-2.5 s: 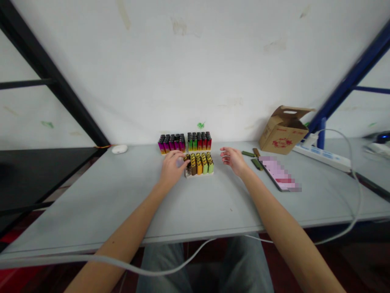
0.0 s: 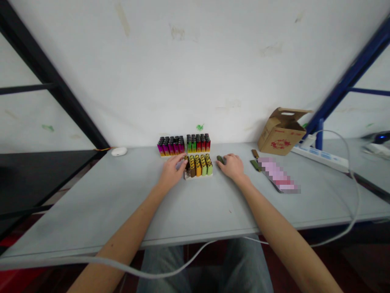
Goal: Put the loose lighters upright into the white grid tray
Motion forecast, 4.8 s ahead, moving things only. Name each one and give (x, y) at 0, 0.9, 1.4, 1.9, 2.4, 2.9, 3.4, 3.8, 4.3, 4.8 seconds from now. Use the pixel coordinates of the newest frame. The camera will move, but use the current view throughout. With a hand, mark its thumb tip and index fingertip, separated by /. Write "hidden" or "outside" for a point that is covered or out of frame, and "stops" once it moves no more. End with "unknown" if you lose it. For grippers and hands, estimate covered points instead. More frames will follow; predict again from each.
dark green lighter: (221, 160) (223, 151) (224, 154) (224, 156) (223, 156) (224, 155) (223, 156) (223, 155) (221, 154) (201, 161)
left hand: (186, 161)/(187, 154) (185, 161)/(187, 157) (185, 160)/(187, 156) (186, 159)/(187, 157) (186, 159)/(187, 157) (187, 159)/(187, 156) (187, 159)/(186, 156) (185, 157)/(185, 156) (183, 157)/(185, 155) (199, 168)/(199, 158)
right hand: (218, 161)/(222, 161) (219, 151)/(219, 149) (226, 145)/(220, 151) (225, 151)/(224, 154) (225, 149)/(222, 154) (223, 151)/(223, 153) (224, 149)/(220, 154) (222, 151)/(221, 153) (223, 149)/(216, 152) (206, 163)/(204, 156)

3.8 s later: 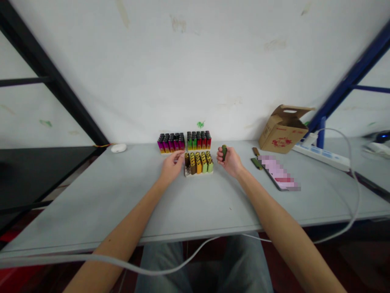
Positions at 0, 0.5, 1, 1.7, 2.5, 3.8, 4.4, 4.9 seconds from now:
dark green lighter: (224, 152) (222, 152) (201, 158) (182, 154) (186, 159) stops
brown lighter: (256, 151) (256, 151) (256, 151) (256, 151) (256, 151) (256, 151) (255, 150) (223, 156)
left hand: (185, 154)/(186, 153) (183, 154)/(185, 152) (199, 165)/(200, 155) (177, 151)/(178, 148) (186, 159)/(187, 158) stops
right hand: (223, 148)/(222, 151) (224, 146)/(217, 150) (207, 160)/(204, 153) (219, 147)/(215, 152) (220, 148)/(216, 152) (223, 146)/(219, 150) (241, 154)/(251, 148) (229, 158)/(224, 151)

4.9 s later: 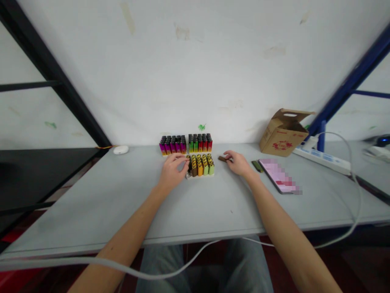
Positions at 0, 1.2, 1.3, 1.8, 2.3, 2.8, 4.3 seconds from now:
brown lighter: (224, 159) (228, 149) (230, 150) (230, 154) (227, 155) (228, 155) (231, 153)
left hand: (187, 162)/(190, 161) (186, 160)/(185, 155) (190, 166)/(183, 150) (193, 179)/(188, 155) (195, 177)/(190, 155) stops
right hand: (229, 161)/(224, 154) (227, 148)/(226, 146) (226, 149)/(226, 147) (232, 146)/(228, 152) (226, 148)/(224, 154) (226, 151)/(226, 156) (232, 147)/(231, 156)

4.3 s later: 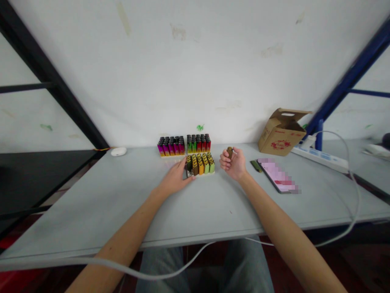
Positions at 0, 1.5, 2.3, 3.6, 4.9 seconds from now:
brown lighter: (230, 153) (223, 154) (206, 172) (189, 166) (190, 165)
left hand: (195, 177)/(189, 156) (194, 173)/(188, 153) (197, 173)/(202, 167) (190, 164)/(190, 162) (189, 165)/(192, 158)
right hand: (231, 147)/(230, 156) (221, 154)/(216, 151) (198, 177)/(205, 182) (219, 153)/(216, 158) (226, 159)/(229, 153)

